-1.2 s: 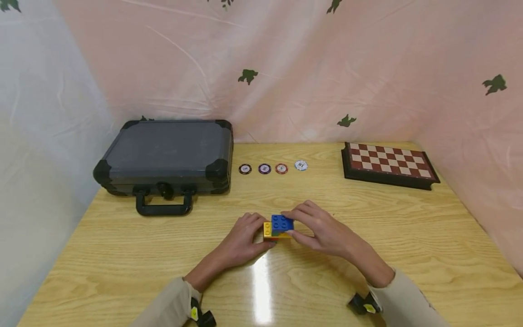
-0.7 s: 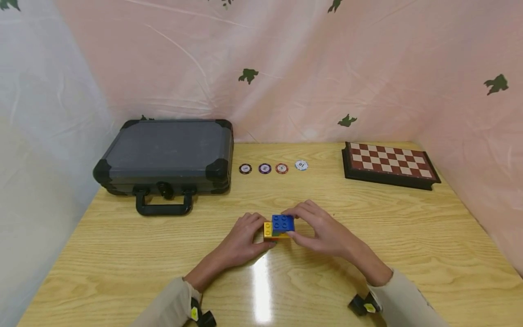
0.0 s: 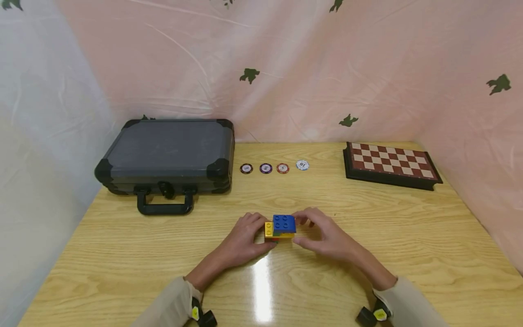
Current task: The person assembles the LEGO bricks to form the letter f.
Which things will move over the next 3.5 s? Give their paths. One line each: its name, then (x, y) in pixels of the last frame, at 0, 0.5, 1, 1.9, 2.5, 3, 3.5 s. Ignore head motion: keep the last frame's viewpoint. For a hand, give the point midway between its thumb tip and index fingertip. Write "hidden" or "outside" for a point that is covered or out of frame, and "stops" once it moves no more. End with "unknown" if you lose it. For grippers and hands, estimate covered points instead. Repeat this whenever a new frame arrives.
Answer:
multicolored LEGO letter f assembly: (280, 228) (281, 228) (280, 227) (280, 217) (281, 211) stops
left hand: (275, 236) (275, 235) (270, 229) (270, 219) (272, 210) stops
right hand: (294, 229) (293, 233) (292, 232) (293, 222) (292, 213) stops

